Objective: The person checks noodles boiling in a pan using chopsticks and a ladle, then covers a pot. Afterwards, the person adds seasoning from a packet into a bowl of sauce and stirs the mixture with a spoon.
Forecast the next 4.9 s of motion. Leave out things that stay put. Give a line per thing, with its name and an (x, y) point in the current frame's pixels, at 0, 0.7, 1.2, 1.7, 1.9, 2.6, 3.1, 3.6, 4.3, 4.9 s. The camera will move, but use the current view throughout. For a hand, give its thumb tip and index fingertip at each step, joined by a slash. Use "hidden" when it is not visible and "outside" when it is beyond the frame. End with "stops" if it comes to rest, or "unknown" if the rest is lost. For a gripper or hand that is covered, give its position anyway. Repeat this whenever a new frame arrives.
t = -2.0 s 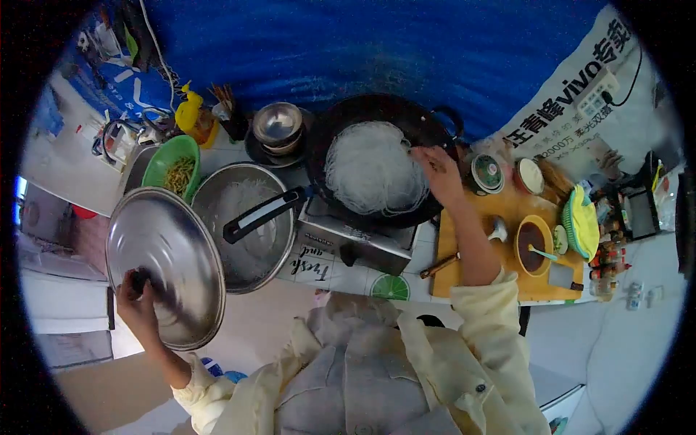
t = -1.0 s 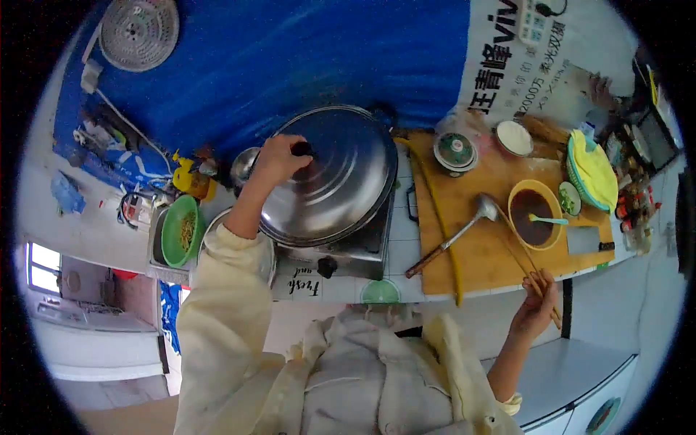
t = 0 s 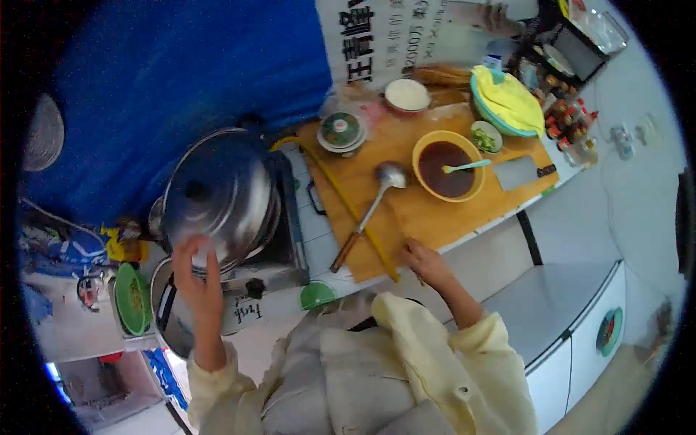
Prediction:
pair of wooden chopsticks: (405, 246) (392, 224) stops
yellow bowl of sauce: (448, 166) (448, 166) (448, 166) (448, 166) (448, 166) (448, 166) (448, 167) (447, 168) (473, 179) (478, 180)
yellow spoon with teal handle: (464, 166) (464, 166) (464, 166) (464, 166) (464, 166) (460, 172) (459, 173) (488, 169) (499, 181) (492, 158)
left hand: (209, 253)/(204, 242) (261, 325)/(258, 316) (302, 356)/(297, 347) (337, 353)/(328, 342) (403, 291)/(394, 281) (453, 200)/(434, 198) (450, 199)/(440, 192) (448, 198)/(438, 193) (471, 210)/(462, 203) (486, 212)/(464, 202)
right hand: (412, 264)/(406, 250) (405, 244)/(394, 234) (478, 282)/(479, 270) (502, 201)/(504, 188) (497, 170)/(491, 155) (486, 180)/(482, 166) (491, 184)/(481, 174) (508, 175)/(506, 169) (516, 185)/(516, 178) (515, 163)/(510, 158)

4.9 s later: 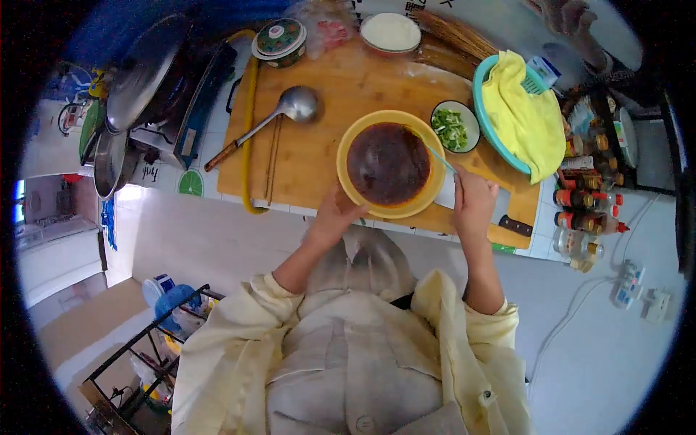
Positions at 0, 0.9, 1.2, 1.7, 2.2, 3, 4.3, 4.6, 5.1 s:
yellow spoon with teal handle: (433, 151) (400, 188) (410, 174) (410, 171) (420, 149) (402, 187) (402, 181) (422, 151) (406, 167)
left hand: (368, 207)/(358, 178) (370, 216)/(335, 166) stops
right hand: (457, 179)/(456, 168) (439, 209)/(431, 205) (447, 199)/(441, 193) (438, 186)/(438, 182) (450, 177)/(448, 166) (440, 200)/(435, 200) (440, 202)/(434, 197) (451, 176)/(448, 168) (436, 183)/(434, 174)

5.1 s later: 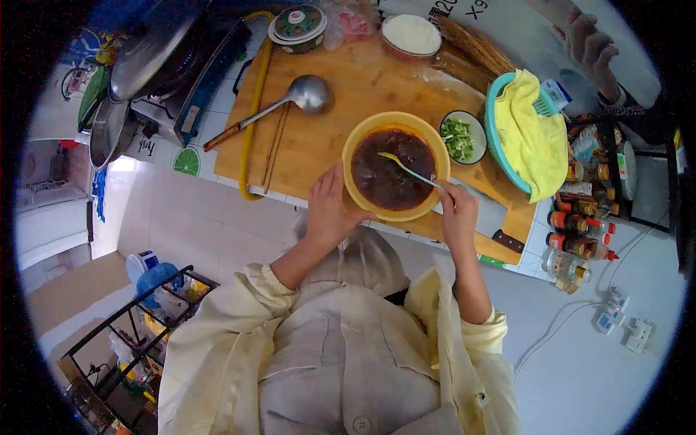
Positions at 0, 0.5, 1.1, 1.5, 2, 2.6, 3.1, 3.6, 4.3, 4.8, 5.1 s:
yellow spoon with teal handle: (411, 172) (429, 172) (441, 185) (409, 199) (440, 161) (405, 189) (441, 163) (426, 188) (420, 185) (429, 173) (443, 175)
right hand: (440, 191)/(439, 182) (467, 190)/(465, 182) (468, 203)/(470, 198) (439, 214)/(433, 215) (462, 191)/(465, 183) (443, 210)/(436, 209) (461, 188)/(462, 180) (453, 199)/(446, 201) (468, 195)/(455, 199) (468, 195)/(458, 191) (468, 195)/(463, 189)

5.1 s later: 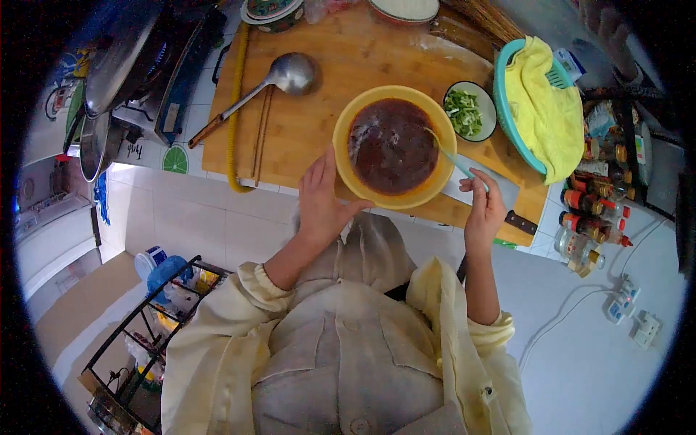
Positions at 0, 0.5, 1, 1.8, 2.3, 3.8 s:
yellow spoon with teal handle: (449, 157) (416, 178) (418, 172) (440, 158) (416, 163) (431, 180)
left hand: (367, 205)/(330, 147) (369, 206)/(330, 147) (368, 205)/(331, 147) (366, 207)/(329, 147) (369, 203)/(331, 140) (359, 191)/(332, 134)
right hand: (478, 180)/(472, 172) (462, 184)/(449, 184) (469, 184)/(454, 183) (469, 178)/(466, 174) (458, 183)/(448, 185) (471, 199)/(469, 192)

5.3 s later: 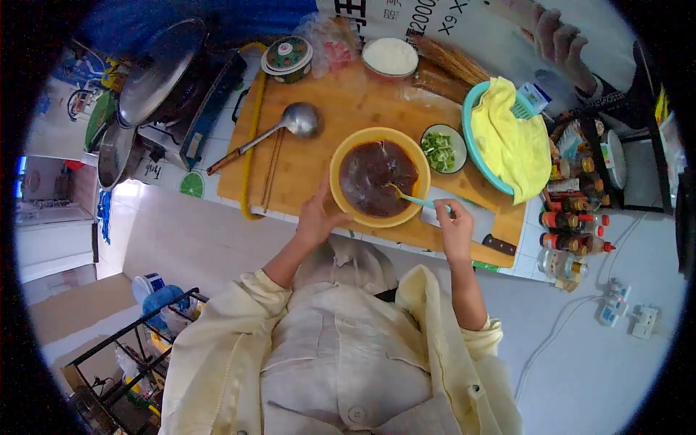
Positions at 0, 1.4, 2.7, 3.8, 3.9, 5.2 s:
yellow spoon with teal handle: (412, 199) (464, 162) (500, 205) (414, 196) (412, 199) (410, 191)
right hand: (435, 206)/(434, 204) (541, 140)/(524, 144) (586, 160)/(565, 165) (438, 207)/(433, 202) stops

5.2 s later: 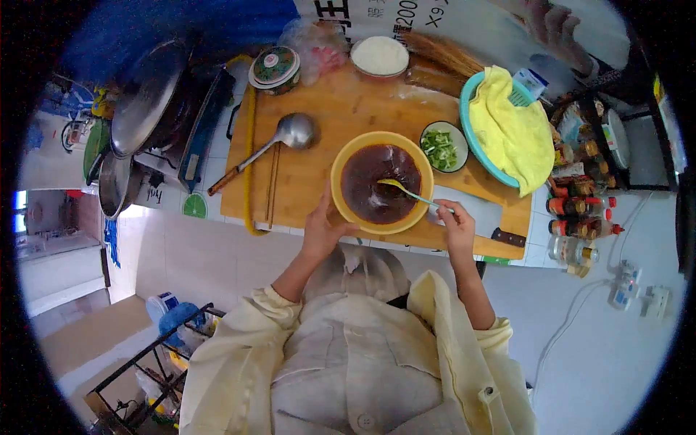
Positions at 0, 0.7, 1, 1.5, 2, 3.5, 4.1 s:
white and blue seasoning packet: (530, 83) (530, 83) (530, 83) (530, 83) (520, 84) (473, 235) (443, 211)
left hand: (357, 226)/(329, 179) (333, 235)/(321, 198) (317, 232)/(314, 221) (354, 213)/(342, 194) (381, 258)/(371, 247) (459, 245)/(444, 231) (421, 279)/(413, 279)
right hand: (439, 211)/(436, 204) (447, 199)/(449, 187) (441, 190)/(444, 178) (521, 172)/(517, 167) (524, 90)/(529, 98) (487, 226)/(481, 220) (458, 198)/(462, 193)

